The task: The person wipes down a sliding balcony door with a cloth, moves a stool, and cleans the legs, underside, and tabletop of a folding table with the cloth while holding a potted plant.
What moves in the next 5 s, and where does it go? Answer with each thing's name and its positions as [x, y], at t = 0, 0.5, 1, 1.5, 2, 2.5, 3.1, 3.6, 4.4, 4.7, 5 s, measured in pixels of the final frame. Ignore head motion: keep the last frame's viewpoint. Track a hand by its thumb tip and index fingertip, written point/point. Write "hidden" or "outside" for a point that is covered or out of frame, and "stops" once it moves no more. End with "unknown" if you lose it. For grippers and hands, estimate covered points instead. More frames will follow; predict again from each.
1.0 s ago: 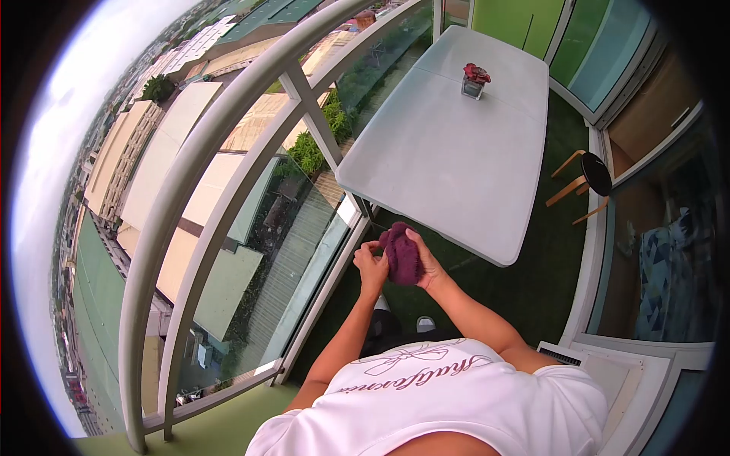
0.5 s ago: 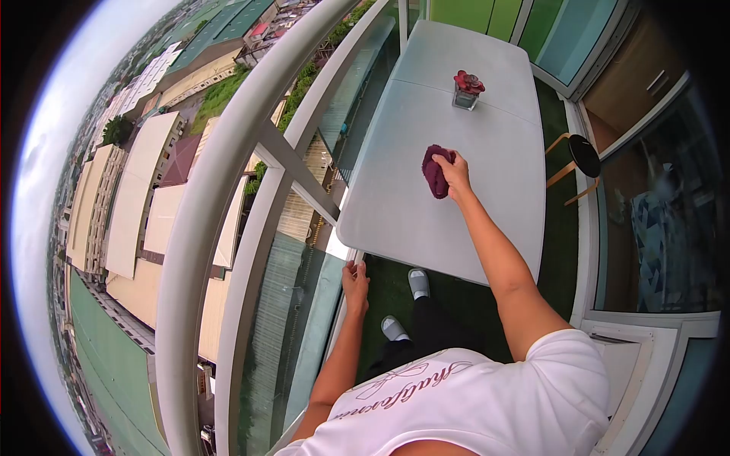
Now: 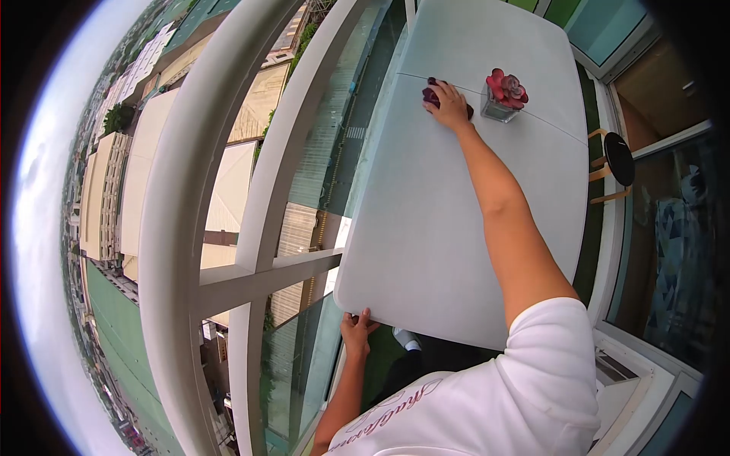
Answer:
maroon cleaning cloth: [444, 100] [383, 197] [394, 285] [483, 201] [511, 335] [540, 286] [578, 290] [569, 123] [501, 36] [455, 20] [431, 39]
red succulent in square glass pot: [503, 97] [503, 97] [503, 97] [503, 97] [503, 97] [503, 97] [503, 97] [503, 97] [504, 108] [518, 110] [513, 106]
left hand: [367, 305]/[363, 303] [365, 308]/[363, 305] [362, 311]/[366, 309] [362, 310]/[368, 312] [408, 361]/[395, 348] [496, 357]/[489, 344] [609, 251]/[602, 239] [540, 120]/[506, 122] [519, 98]/[495, 99] [530, 98]/[509, 103] [525, 97]/[506, 98]
right hand: [427, 102]/[430, 85] [383, 207]/[365, 200] [397, 300]/[377, 300] [478, 208]/[466, 197] [510, 342]/[499, 339] [537, 290]/[530, 282] [582, 294]/[577, 288] [572, 134]/[567, 116] [506, 42]/[497, 30] [450, 25]/[443, 14] [436, 43]/[427, 38]

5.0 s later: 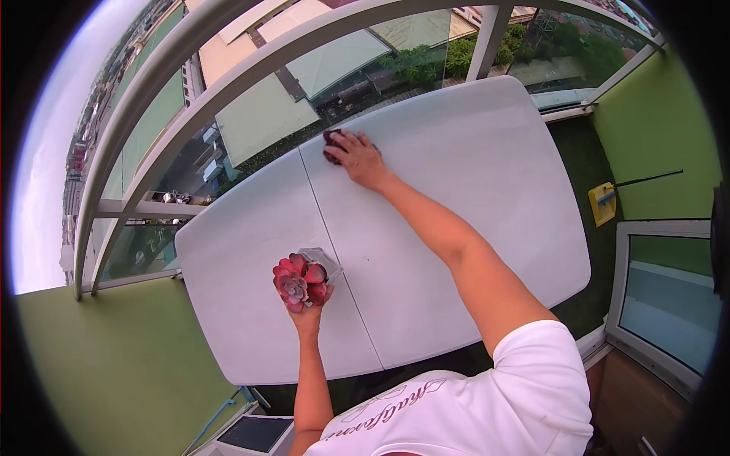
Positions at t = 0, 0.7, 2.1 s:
maroon cleaning cloth: [344, 147] [350, 238] [551, 240]
red succulent in square glass pot: [306, 278] [302, 269] [305, 260]
left hand: [328, 287]/[299, 268] [328, 276]/[297, 258] [327, 277]/[308, 253]
right hand: [347, 155]/[335, 144] [348, 253]/[334, 245] [545, 245]/[551, 231]

